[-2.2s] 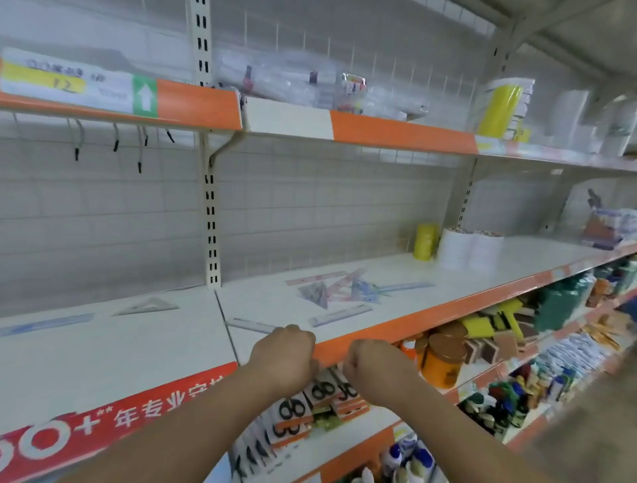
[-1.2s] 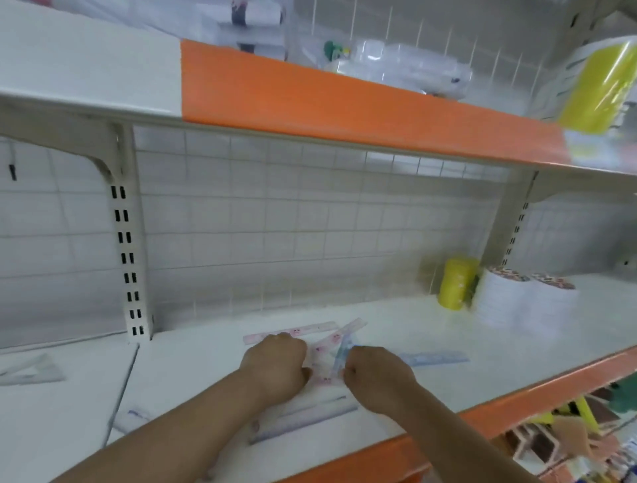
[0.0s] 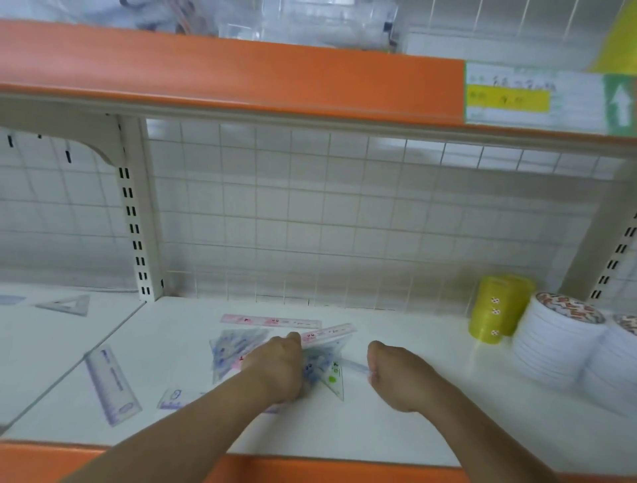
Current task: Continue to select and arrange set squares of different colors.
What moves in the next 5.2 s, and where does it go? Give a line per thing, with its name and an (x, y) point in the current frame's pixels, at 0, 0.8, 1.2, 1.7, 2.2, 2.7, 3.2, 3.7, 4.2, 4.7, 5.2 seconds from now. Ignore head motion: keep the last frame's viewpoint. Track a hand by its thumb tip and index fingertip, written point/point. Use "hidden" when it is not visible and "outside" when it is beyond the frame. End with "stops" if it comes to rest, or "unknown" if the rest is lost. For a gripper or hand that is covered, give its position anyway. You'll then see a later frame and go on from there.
blue patterned straight ruler: (358, 367) (323, 348) (235, 352) outside outside outside outside outside outside outside outside
blue patterned set square: (313, 367) (278, 356) (191, 367) outside outside outside outside outside outside outside outside
left hand: (296, 373)/(291, 347) (266, 367)/(257, 333) (169, 383)/(169, 341) outside outside outside outside outside outside outside outside
right hand: (374, 367)/(375, 366) (334, 352)/(322, 332) (255, 358)/(245, 335) (2, 412)/(2, 378) outside outside outside outside outside outside outside

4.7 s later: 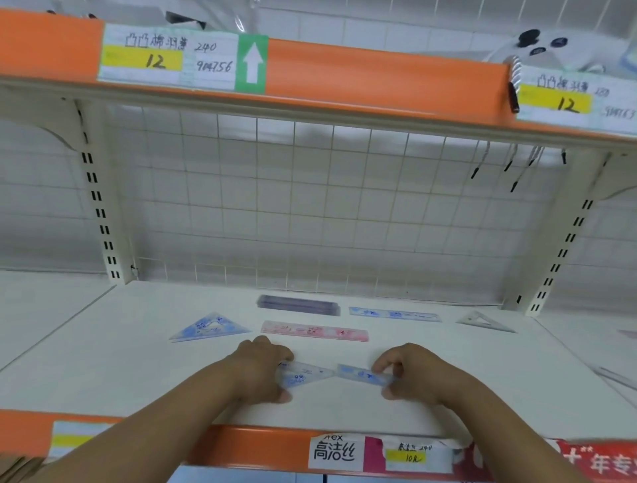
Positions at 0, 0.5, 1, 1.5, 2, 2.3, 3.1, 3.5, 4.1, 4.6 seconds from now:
blue patterned straight ruler: (372, 377) (377, 381) (422, 392) stops
blue patterned set square: (300, 374) (298, 377) (277, 378) (265, 379) (267, 366) (286, 355) (412, 341) (418, 339) stops
left hand: (293, 393)/(295, 349) (288, 396)/(281, 362) (226, 410)/(211, 377) (219, 409)/(203, 381) (219, 410)/(206, 384) (254, 385)/(239, 361) (342, 371)/(333, 363) (345, 369)/(335, 364) (334, 371)/(326, 367) (333, 374)/(325, 358)
right hand: (379, 388)/(367, 366) (383, 389)/(370, 363) (297, 374)/(293, 363) (275, 377)/(275, 370) (273, 378)/(277, 359) (297, 357)/(291, 343) (425, 349)/(419, 348) (428, 344)/(423, 344) (426, 346)/(421, 343) (405, 379)/(394, 365)

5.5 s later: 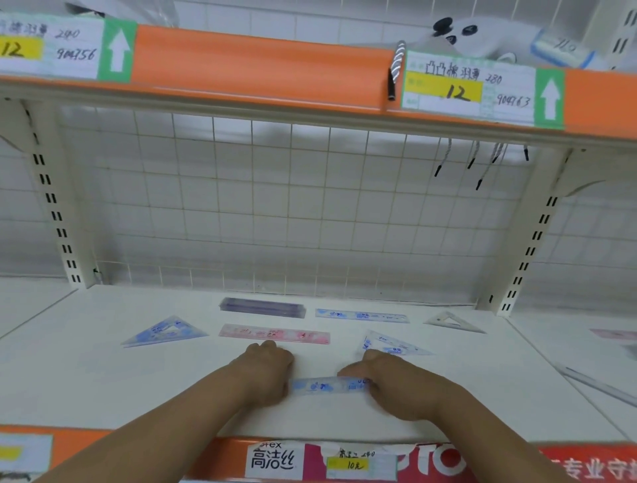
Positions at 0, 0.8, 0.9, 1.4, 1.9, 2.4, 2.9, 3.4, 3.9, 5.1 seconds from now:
blue patterned straight ruler: (343, 384) (348, 339) (349, 331) (349, 314) (342, 315) (344, 315) (353, 314) stops
left hand: (284, 379)/(287, 363) (285, 381)/(276, 360) (282, 382)/(271, 360) (271, 384)/(252, 370) (270, 385)/(253, 366) (271, 385)/(252, 368) (293, 370)/(277, 349) (326, 371)/(315, 360) (367, 433)/(350, 409) outside
right hand: (369, 377)/(332, 376) (355, 347)/(347, 331) (355, 341)/(347, 324) (358, 324)/(355, 315) (350, 321)/(349, 310) (352, 313)/(350, 304) (350, 338)/(354, 335) (385, 363)/(390, 364) (447, 444)/(454, 439) outside

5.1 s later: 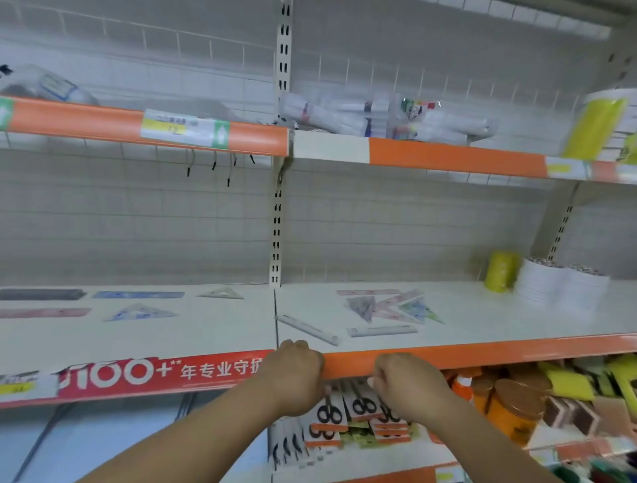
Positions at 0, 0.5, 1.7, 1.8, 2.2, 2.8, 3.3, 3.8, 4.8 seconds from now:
clear gray set square: hidden hidden (366, 304) (366, 304) (363, 303) (364, 304) (364, 306) (365, 305) (346, 308)
blue patterned set square: hidden hidden (408, 308) (408, 308) (416, 299) (419, 297) (420, 312) (410, 290) (388, 302)
left hand: (329, 379)/(318, 367) (360, 326)/(353, 314) (376, 310)/(351, 304) (377, 310)/(350, 305) (364, 311)/(352, 295) (368, 311)/(355, 303) (366, 317)/(354, 305) (369, 315)/(358, 297) (347, 320)/(334, 299)
right hand: (369, 373)/(381, 381) (414, 329)/(420, 334) (409, 310)/(412, 307) (408, 310)/(411, 306) (425, 316)/(418, 313) (433, 293)/(425, 283) (423, 313)/(426, 300) (422, 298)/(425, 297) (394, 301)/(386, 294)

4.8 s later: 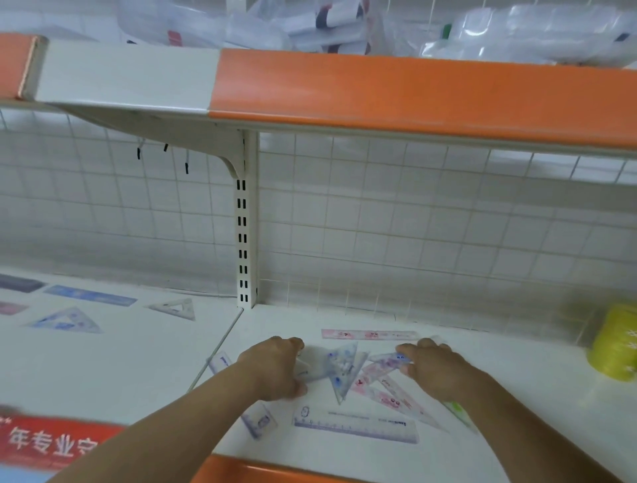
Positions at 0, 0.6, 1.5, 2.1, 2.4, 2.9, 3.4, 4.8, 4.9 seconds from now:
clear gray set square: (312, 364) (316, 364) (144, 409) outside outside outside outside outside outside
blue patterned set square: (394, 359) (374, 345) (219, 388) outside outside outside outside (4, 353) (11, 354)
left hand: (304, 386)/(301, 344) (312, 385)/(308, 339) (142, 429)/(147, 365) outside outside outside outside outside outside
right hand: (402, 362)/(395, 345) (387, 353)/(386, 348) (212, 392)/(215, 374) outside outside outside outside (0, 354)/(20, 347) (7, 354)/(27, 347)

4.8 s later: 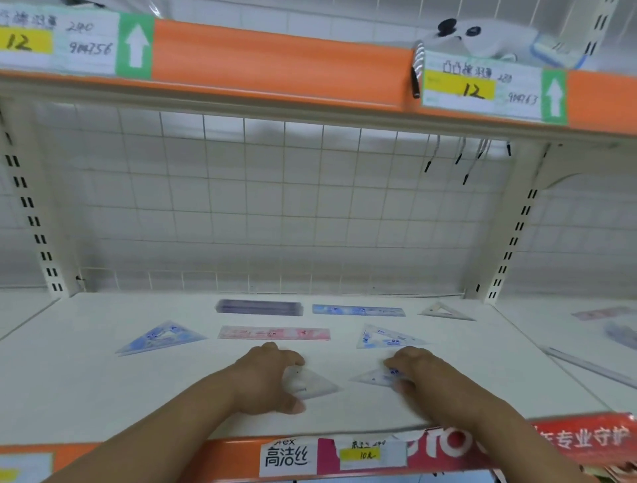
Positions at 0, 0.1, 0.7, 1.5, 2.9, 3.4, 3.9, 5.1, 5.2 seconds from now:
clear gray set square: (307, 383) (308, 383) (296, 390) (296, 390) (296, 390) (296, 390) (296, 390) (279, 398) (279, 396)
blue patterned set square: (382, 376) (389, 376) (412, 377) (402, 379) (394, 325) (381, 334) (383, 338) stops
left hand: (308, 403)/(307, 352) (310, 405)/(308, 354) (247, 371)/(249, 365) (250, 388)/(247, 363) stops
right hand: (395, 377)/(386, 369) (402, 376)/(391, 367) (443, 358)/(423, 352) (415, 379)/(406, 377) (407, 336)/(417, 329) (397, 339)/(396, 336) (391, 334)/(398, 331) (285, 402)/(277, 386) (286, 400)/(279, 385)

